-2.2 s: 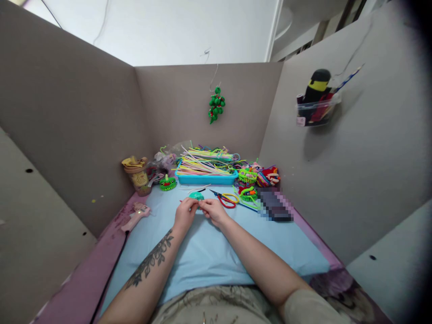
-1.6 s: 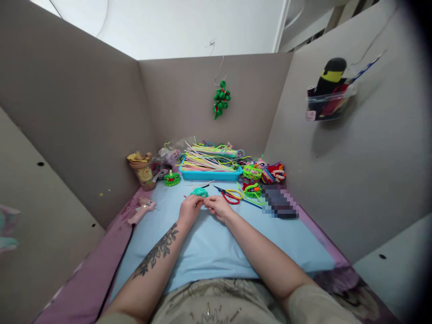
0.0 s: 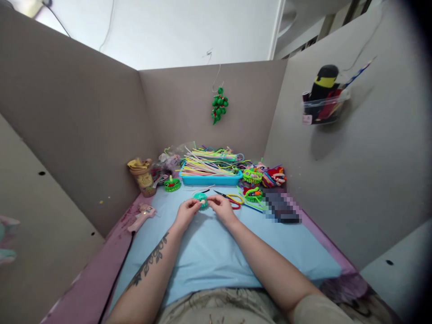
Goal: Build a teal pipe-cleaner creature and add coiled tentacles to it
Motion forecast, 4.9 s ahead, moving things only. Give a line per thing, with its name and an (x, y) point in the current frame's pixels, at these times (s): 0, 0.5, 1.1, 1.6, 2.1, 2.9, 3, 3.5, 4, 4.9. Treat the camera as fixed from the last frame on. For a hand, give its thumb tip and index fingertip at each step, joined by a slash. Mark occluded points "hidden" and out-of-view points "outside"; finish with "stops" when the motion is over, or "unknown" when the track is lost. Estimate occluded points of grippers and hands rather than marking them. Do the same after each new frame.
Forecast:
right hand: (208, 202)/(207, 200) (205, 204)/(204, 204) (205, 202)/(206, 206) (206, 203)/(208, 205) (207, 203)/(203, 204) (205, 204)/(202, 200) (204, 205)/(201, 202) (205, 207)/(201, 207) (205, 208)/(202, 208) (202, 206)/(200, 205)

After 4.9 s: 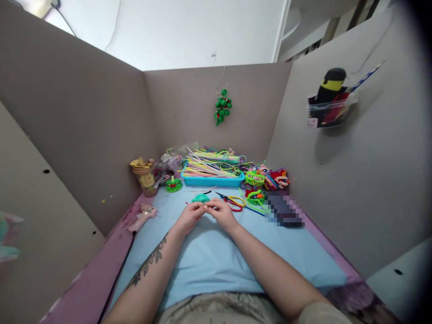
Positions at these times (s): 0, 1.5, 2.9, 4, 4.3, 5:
left hand: (207, 207)/(204, 211) (208, 208)/(208, 212) (189, 205)/(191, 206) (195, 205)/(193, 206) (201, 207)/(197, 208) (202, 207)/(203, 209)
right hand: (204, 208)/(203, 207) (207, 208)/(204, 208) (211, 206)/(209, 199) (211, 206)/(209, 202) (208, 208)/(205, 202) (206, 208)/(204, 206)

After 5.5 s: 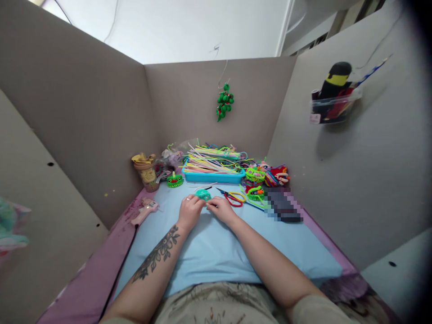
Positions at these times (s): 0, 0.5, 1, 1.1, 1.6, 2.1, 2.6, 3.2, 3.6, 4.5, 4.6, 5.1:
left hand: (205, 204)/(206, 205) (206, 206)/(206, 206) (204, 205)/(204, 205) (204, 205)/(205, 206) (206, 207)/(209, 204) (209, 210)/(208, 210) (211, 211)/(210, 211) (207, 208)/(208, 202) (202, 203)/(203, 207) (205, 205)/(205, 207) (203, 204)/(203, 205) (194, 202)/(195, 204)
right hand: (208, 205)/(205, 207) (208, 206)/(206, 208) (208, 205)/(204, 203) (208, 204)/(205, 204) (206, 207)/(206, 211) (207, 209)/(207, 213) (207, 210)/(205, 213) (208, 206)/(207, 210) (209, 206)/(206, 199) (209, 203)/(205, 200) (210, 203)/(206, 194) (225, 192)/(221, 190)

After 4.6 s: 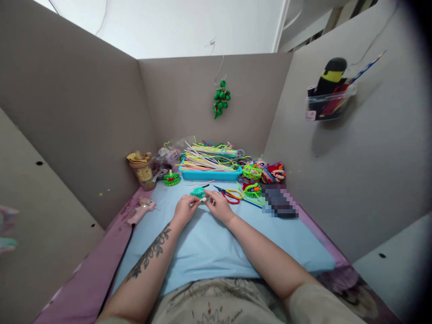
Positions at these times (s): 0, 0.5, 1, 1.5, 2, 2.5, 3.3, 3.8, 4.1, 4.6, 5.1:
pale pink coiled pipe cleaner: (203, 200) (195, 198) (196, 196) (190, 190) (189, 188) (201, 195) (203, 196) (203, 195) (204, 195) (206, 202) (208, 205)
red and yellow scissors: (229, 194) (229, 194) (228, 194) (237, 184) (210, 203) (213, 205) (214, 207) (214, 206) (214, 206) (222, 209) (233, 191)
dark blue pipe cleaner: (253, 203) (253, 203) (267, 212) (243, 203) (252, 210) stops
left hand: (200, 202)/(200, 203) (191, 200)/(192, 202) (191, 198)/(192, 201) (189, 193)/(190, 195) (190, 191)/(190, 194) (201, 200)/(200, 203) (202, 200)/(202, 204) (202, 200)/(202, 203) (202, 200)/(203, 203) (206, 204)/(206, 208) (208, 209)/(210, 211)
right hand: (207, 201)/(203, 193) (221, 190)/(218, 188) (231, 198)/(233, 195) (232, 189)/(234, 186) (206, 210)/(211, 203) (207, 209)/(213, 208) (207, 209)/(214, 208) (208, 209)/(213, 207) (208, 209)/(213, 208) (213, 209)/(223, 214) (229, 195)/(234, 198)

